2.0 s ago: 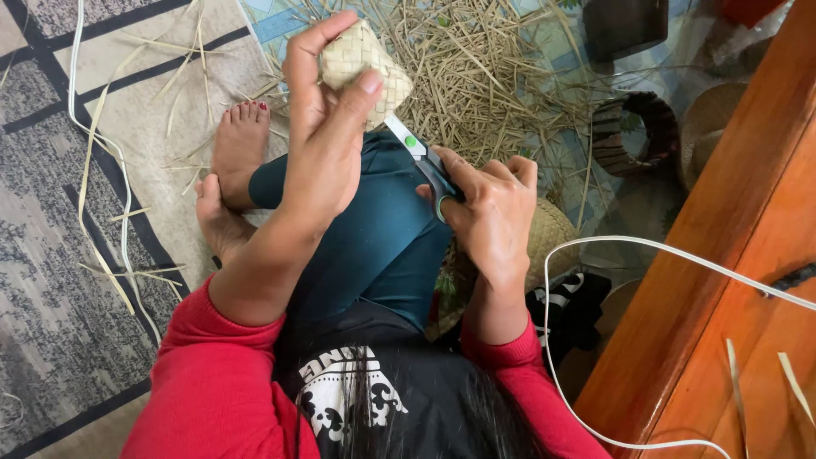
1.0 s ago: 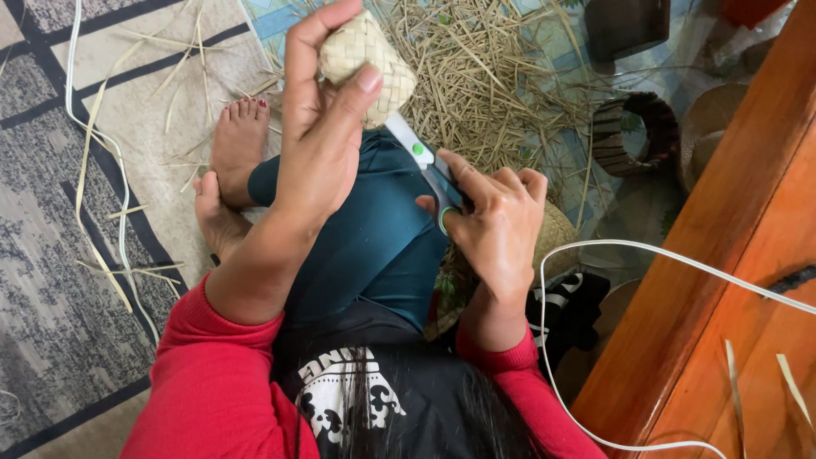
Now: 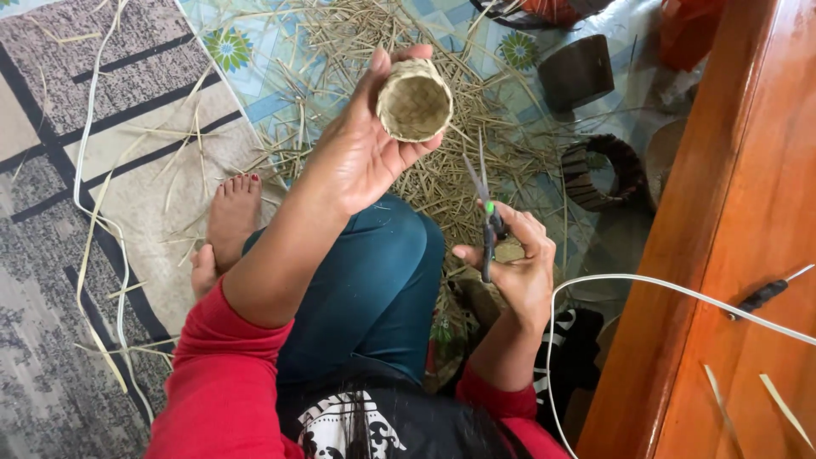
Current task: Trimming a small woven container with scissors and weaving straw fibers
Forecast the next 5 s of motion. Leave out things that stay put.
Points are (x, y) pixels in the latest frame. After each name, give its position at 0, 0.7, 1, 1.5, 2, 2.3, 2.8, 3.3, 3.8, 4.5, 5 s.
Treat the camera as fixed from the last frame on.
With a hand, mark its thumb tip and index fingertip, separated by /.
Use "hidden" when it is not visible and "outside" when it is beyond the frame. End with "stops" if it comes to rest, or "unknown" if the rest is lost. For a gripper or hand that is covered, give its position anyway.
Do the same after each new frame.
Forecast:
small woven straw container: (414, 102) (426, 182) (419, 181) (360, 166) (345, 164) (339, 159) (340, 170) (337, 174) (330, 171) (324, 179) (310, 190)
black-handled scissors with green pivot: (488, 214) (514, 186) (487, 184) (451, 181) (428, 185) (416, 174) (411, 179) (416, 181) (422, 186) (408, 190) (402, 192)
left hand: (378, 63)/(423, 59) (406, 142)/(439, 177) (408, 161)/(422, 163) (345, 139)/(368, 131) (330, 133)/(329, 154) (318, 128)/(320, 160) (312, 128)/(336, 151) (296, 124)/(346, 147) (292, 119)/(332, 142) (292, 125)/(330, 154) (291, 137)/(317, 161)
right hand: (454, 250)/(486, 206) (430, 215)/(471, 168) (420, 206)/(448, 175) (479, 224)/(481, 173) (468, 224)/(467, 166) (463, 208)/(456, 154) (442, 180)/(449, 160) (455, 174)/(449, 167) (469, 188)/(455, 174) (460, 180)/(442, 175) (457, 175)/(438, 172)

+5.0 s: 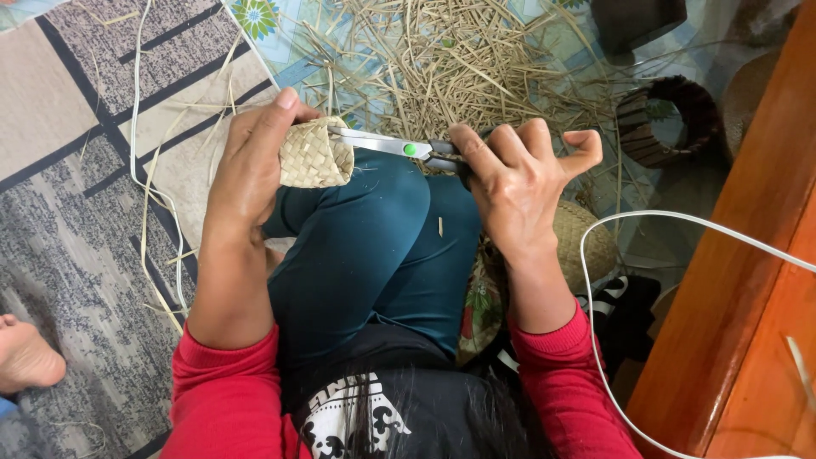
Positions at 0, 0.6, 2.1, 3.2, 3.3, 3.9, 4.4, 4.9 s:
small woven straw container: (315, 152) (311, 154) (310, 152) (364, 74) (363, 76) (343, 84) (341, 81) (328, 123)
black-handled scissors with green pivot: (414, 150) (411, 157) (427, 156) (479, 157) (471, 160) (464, 167) (468, 162) (448, 145)
left hand: (288, 93)/(323, 121) (285, 96)/(316, 118) (290, 102)/(319, 123) (347, 53)/(353, 6) (340, 58)/(351, 16) (299, 66)/(326, 22) (302, 59)/(327, 37) (282, 67)/(344, 92)
right hand: (475, 128)/(453, 126) (466, 141)/(450, 144) (470, 139)/(463, 136) (443, 192)/(469, 186) (437, 201)/(467, 189) (445, 207)/(474, 176) (443, 200)/(472, 175) (474, 140)/(486, 123)

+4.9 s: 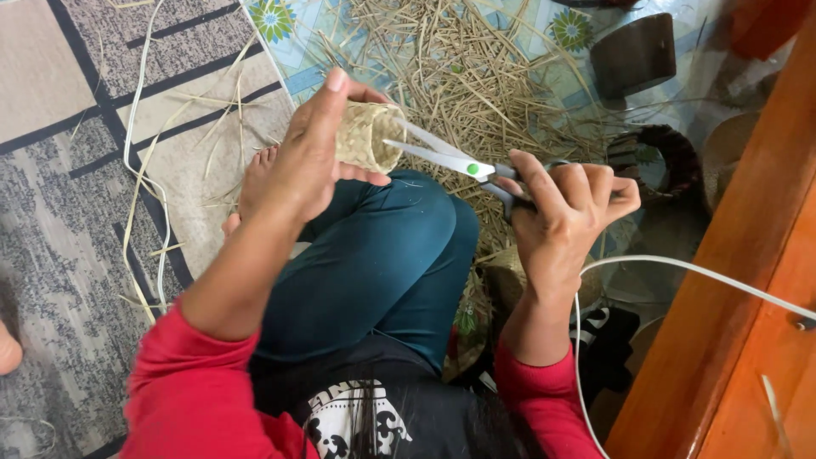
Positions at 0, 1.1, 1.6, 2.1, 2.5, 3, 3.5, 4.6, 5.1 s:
small woven straw container: (370, 136) (319, 169) (323, 172) (317, 160) (392, 153) (456, 127) (470, 173) (451, 168) (460, 180)
black-handled scissors with green pivot: (474, 170) (421, 165) (419, 167) (466, 159) (516, 155) (551, 162) (574, 174) (572, 171) (587, 177)
left hand: (340, 80)/(385, 109) (276, 125)/(307, 139) (267, 130)/(309, 139) (267, 125)/(308, 120) (366, 127)/(388, 96) (434, 115)/(465, 86) (464, 173)/(493, 140) (468, 197)/(452, 145) (475, 204)/(479, 175)
right hand: (500, 168)/(513, 153) (496, 132)/(472, 134) (499, 139)/(468, 145) (488, 157)/(504, 141) (480, 185)/(507, 161) (488, 186)/(502, 163) (500, 202)/(507, 172) (499, 178)/(511, 161) (488, 189)/(522, 169)

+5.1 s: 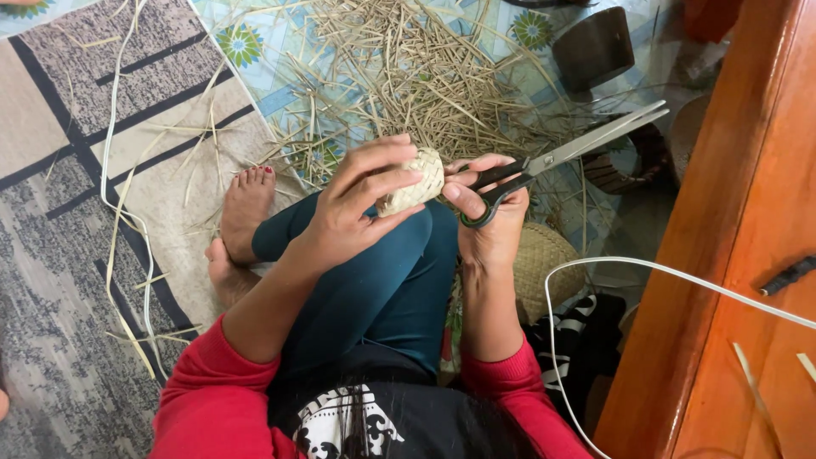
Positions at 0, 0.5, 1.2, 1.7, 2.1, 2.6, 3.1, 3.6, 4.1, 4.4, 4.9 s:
small woven straw container: (411, 181) (364, 160) (367, 164) (353, 163) (358, 171) (356, 173) (354, 176) (353, 158) (349, 138) (349, 136) (318, 165)
black-handled scissors with green pivot: (533, 166) (456, 201) (435, 192) (431, 200) (425, 205) (416, 205) (406, 205) (470, 182) (452, 174) (464, 171) (469, 174)
left hand: (425, 202)/(421, 173) (389, 187)/(355, 124) (389, 194)/(358, 123) (382, 183)/(338, 121) (387, 201)/(349, 134) (392, 199)/(349, 139) (400, 209)/(348, 140) (330, 145)/(342, 122) (306, 120)/(368, 143) (311, 123)/(365, 129) (350, 186)/(325, 128)
right hand: (442, 187)/(473, 165) (410, 246)/(434, 189) (406, 221)/(436, 196) (408, 218)/(438, 183) (459, 223)/(437, 189) (399, 212)/(422, 195) (395, 214)/(411, 203) (413, 213)/(433, 194) (412, 209)/(420, 191) (415, 204)/(425, 186) (424, 201)/(430, 185)

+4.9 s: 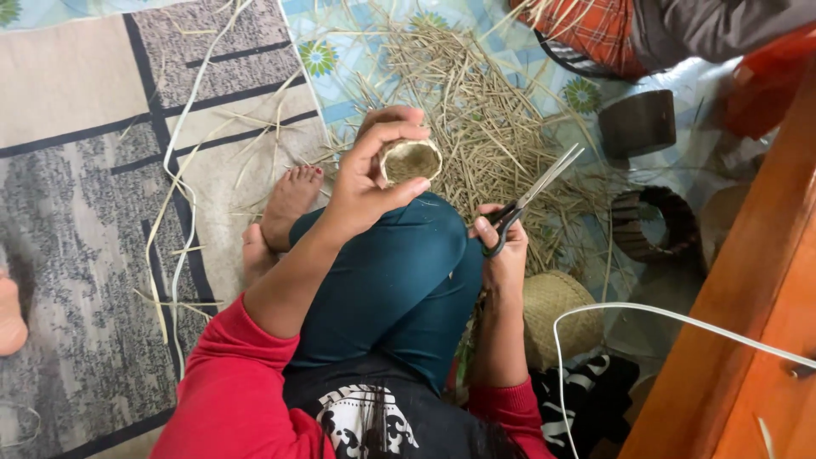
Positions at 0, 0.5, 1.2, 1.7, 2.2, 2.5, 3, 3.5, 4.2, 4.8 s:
small woven straw container: (409, 162) (308, 128) (256, 198) (240, 140) (263, 142) (283, 191) (270, 255) hidden hidden hidden
black-handled scissors with green pivot: (522, 204) (469, 220) (440, 131) (464, 74) (405, 200) (376, 226) (374, 211) (365, 225) (412, 212) (417, 216)
left hand: (432, 185)/(423, 131) (266, 99)/(317, 106) (202, 161)/(271, 164) (189, 125)/(231, 125) (209, 104)/(278, 86) (248, 170)/(305, 143) (257, 229)/(277, 232) (7, 194)/(30, 216) (317, 205)/(286, 178) (411, 264)/(394, 226)
right hand: (475, 220)/(482, 208) (452, 232)/(437, 231) (449, 123)/(409, 139) (458, 53)/(429, 77) (385, 204)/(376, 204) (350, 250)/(357, 225) (354, 245)/(359, 225) (349, 257)/(351, 236) (406, 208)/(389, 210) (426, 198)/(405, 200)

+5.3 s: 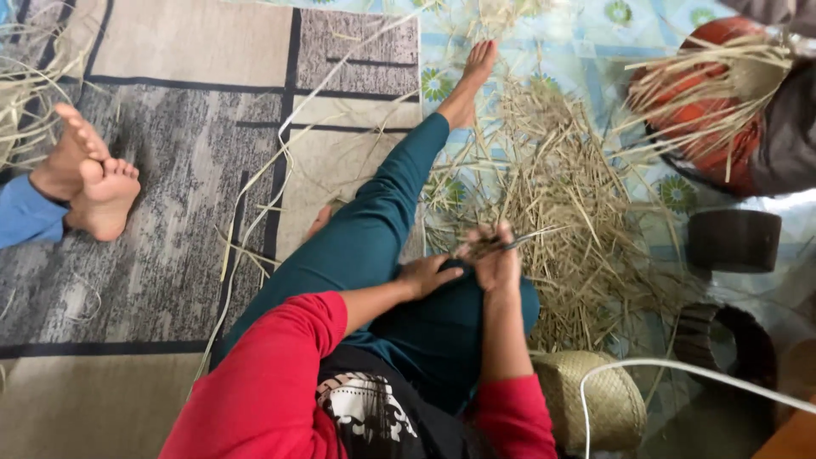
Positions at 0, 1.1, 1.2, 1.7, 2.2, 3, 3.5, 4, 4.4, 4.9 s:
black-handled scissors with green pivot: (507, 244) (547, 239) (549, 239) (551, 232) (557, 229) (540, 219) (516, 215) (530, 218) (520, 220) (482, 225)
tied bundle of long straw fibers: outside outside (524, 104) (501, 109) (500, 104) (416, 195) (401, 190) stops
left hand: (460, 270)/(452, 259) (523, 96)/(514, 119) (516, 103)/(501, 126) (506, 122)/(487, 144) (527, 115)/(523, 129) (424, 210)/(400, 186) (503, 320)/(537, 317) outside (495, 320)/(521, 269) (464, 281)/(463, 254)
right hand: (505, 221)/(491, 224) (569, 234)/(545, 227) (569, 234)/(545, 226) (565, 227)/(542, 218) (564, 226)/(547, 214) (501, 219)/(517, 214) (483, 230)/(500, 221) (513, 212)/(512, 214) (488, 216)/(509, 220) (469, 239)/(476, 228)

